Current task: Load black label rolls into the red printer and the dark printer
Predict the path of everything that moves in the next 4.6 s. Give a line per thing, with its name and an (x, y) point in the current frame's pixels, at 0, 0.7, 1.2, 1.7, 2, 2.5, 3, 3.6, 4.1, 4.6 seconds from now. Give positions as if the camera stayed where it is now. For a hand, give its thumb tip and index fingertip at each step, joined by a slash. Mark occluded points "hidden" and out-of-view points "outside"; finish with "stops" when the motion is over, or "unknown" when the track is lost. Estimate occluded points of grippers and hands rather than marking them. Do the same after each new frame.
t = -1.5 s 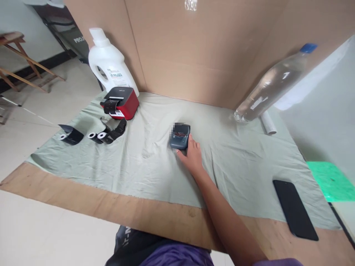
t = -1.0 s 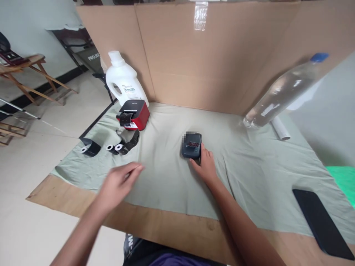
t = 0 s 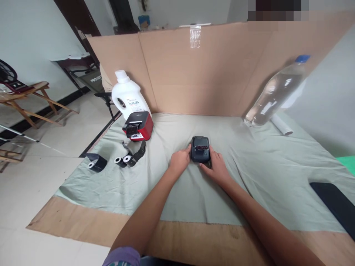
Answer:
thin black label roll: hidden hidden hidden hidden hidden hidden (204, 143) (134, 168) (137, 166) (137, 166)
left hand: (188, 153)/(191, 145) (188, 154)/(191, 146) (186, 154)/(191, 146) (187, 150)/(190, 145) (187, 150)/(192, 142) (192, 135)/(194, 130) (198, 144)/(201, 141) (140, 167)/(133, 168) (131, 167)/(127, 166) (126, 166)/(123, 164)
right hand: (201, 163)/(208, 146) (200, 161)/(207, 146) (200, 162)/(207, 145) (195, 157)/(206, 147) (191, 153)/(208, 143) stops

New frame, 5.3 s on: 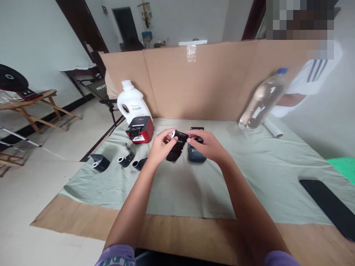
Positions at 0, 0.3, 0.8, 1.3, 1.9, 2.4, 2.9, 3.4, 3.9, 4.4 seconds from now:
black label roll with white core: (179, 137) (190, 136) (197, 143) (197, 142) (195, 143) hidden hidden hidden hidden hidden
left hand: (176, 138)/(177, 132) (188, 135)/(190, 136) (198, 152)/(189, 139) (198, 157)/(191, 148) (197, 156)/(192, 149) (196, 158)/(194, 152) (187, 152)/(189, 143) stops
right hand: (191, 139)/(184, 136) (195, 139)/(191, 136) (202, 142)/(197, 140) (203, 142)/(198, 138) (201, 140)/(202, 137) (200, 144)/(200, 142) (202, 147)/(201, 140) (201, 146)/(202, 141) (202, 145)/(202, 141) (207, 152)/(204, 143)

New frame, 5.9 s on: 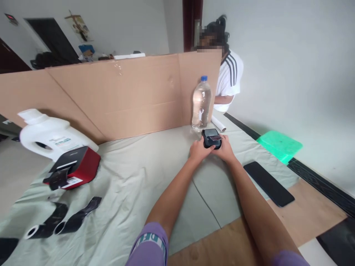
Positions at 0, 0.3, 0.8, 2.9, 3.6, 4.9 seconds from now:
red and black printer: (75, 168) (75, 168) (75, 168) (149, 170) stops
left hand: (215, 146)/(203, 136) (217, 146)/(204, 137) (212, 148)/(205, 140) (136, 183)/(131, 166) stops

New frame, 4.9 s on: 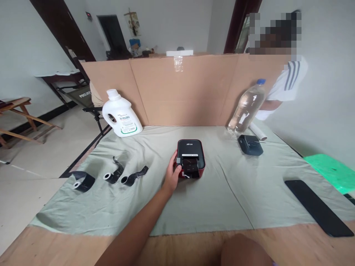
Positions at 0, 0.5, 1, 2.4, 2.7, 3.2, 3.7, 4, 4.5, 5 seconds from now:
thin black label roll: (128, 180) (128, 180) (128, 180) (128, 180) (128, 180) (128, 180) (128, 180) (128, 180) (128, 180) (182, 151)
black label roll with white core: hidden hidden hidden (191, 162) (192, 156) (187, 150) (127, 149) (129, 156) (134, 158) (134, 158)
left hand: (181, 165)/(178, 152) (181, 164)/(178, 152) (179, 164)/(182, 159) (178, 158)/(180, 151) stops

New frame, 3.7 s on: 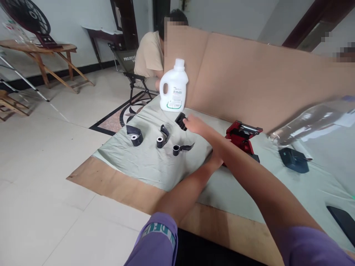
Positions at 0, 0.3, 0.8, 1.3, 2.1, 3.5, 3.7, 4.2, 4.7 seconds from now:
red and black printer: (242, 146) (242, 148) (241, 149) (242, 150) (244, 153) (241, 152) stops
thin black label roll: (176, 151) (176, 151) (177, 150) (240, 141) (239, 149) hidden hidden hidden hidden
black label roll with white core: (181, 122) (176, 130) (179, 133) (179, 133) (179, 133) (179, 133) (179, 133) (179, 133) (176, 128)
right hand: (184, 120)/(186, 122) (175, 131)/(179, 129) (178, 152)/(177, 150) (245, 139)/(239, 136) (246, 146)/(238, 146) (255, 151)/(251, 143) (258, 150)/(251, 143) (254, 153)/(252, 144) (257, 153)/(251, 145)

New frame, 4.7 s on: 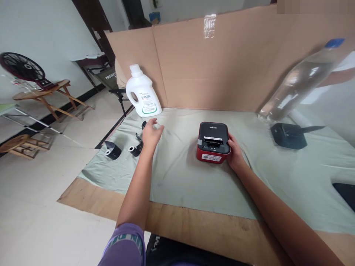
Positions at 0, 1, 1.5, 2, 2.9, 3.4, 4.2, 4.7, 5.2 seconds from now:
dark portable printer: (288, 136) (288, 136) (288, 136) (288, 136) (283, 135) (212, 140) (210, 142) stops
red and black printer: (213, 143) (215, 142) (155, 117) (150, 120) stops
black label roll with white core: (148, 133) (154, 152) stops
left hand: (164, 128)/(159, 121) (205, 136)/(206, 130) (145, 111)/(147, 113) (139, 113)/(143, 114) (221, 205)/(228, 185) (219, 203)/(225, 188) (219, 202)/(230, 188) (220, 202)/(227, 191) (220, 204)/(226, 188)
right hand: (228, 139)/(225, 131) (215, 159)/(222, 140) unknown

